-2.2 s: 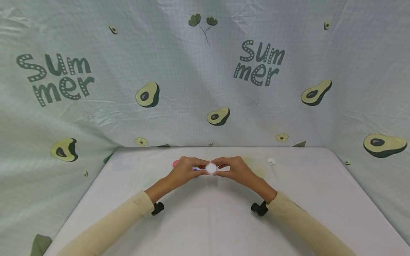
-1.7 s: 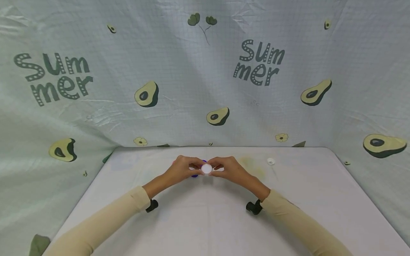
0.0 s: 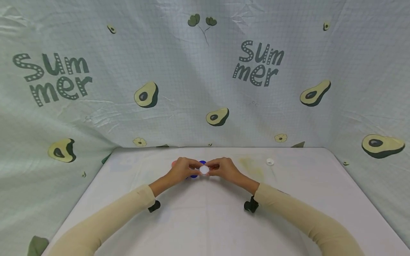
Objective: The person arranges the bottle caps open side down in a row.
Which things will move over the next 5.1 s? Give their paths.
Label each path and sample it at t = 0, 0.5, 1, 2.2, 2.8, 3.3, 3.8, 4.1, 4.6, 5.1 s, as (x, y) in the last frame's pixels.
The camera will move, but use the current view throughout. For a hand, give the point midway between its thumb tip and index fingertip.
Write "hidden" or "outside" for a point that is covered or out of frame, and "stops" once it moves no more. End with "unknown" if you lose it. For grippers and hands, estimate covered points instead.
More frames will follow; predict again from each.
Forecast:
left hand: (199, 170) (199, 172) (199, 173) (228, 162) (255, 161) (263, 161) (264, 162) (265, 163) (264, 161) (260, 162)
right hand: (203, 170) (202, 172) (202, 173) (248, 168) (277, 163) (272, 164) (269, 163) (269, 163) (268, 161) (262, 162)

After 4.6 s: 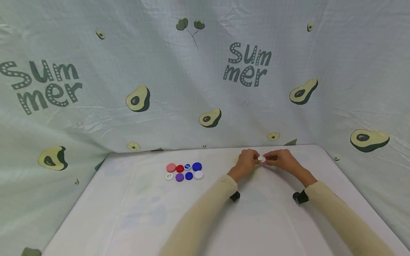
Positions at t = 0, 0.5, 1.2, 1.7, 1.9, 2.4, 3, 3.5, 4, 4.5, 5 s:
small white bottle cap with QR code: (261, 159) (257, 160) (243, 168) (229, 172) (224, 172) (211, 172) (197, 172) (184, 175) (174, 177) (166, 178) (167, 182)
left hand: (258, 160) (254, 161) (240, 169) (228, 172) (221, 174) (207, 172) (194, 174) (181, 177) (170, 179) (164, 179) (164, 184)
right hand: (262, 160) (256, 161) (242, 169) (229, 174) (223, 174) (211, 176) (197, 173) (183, 177) (173, 179) (166, 180) (166, 184)

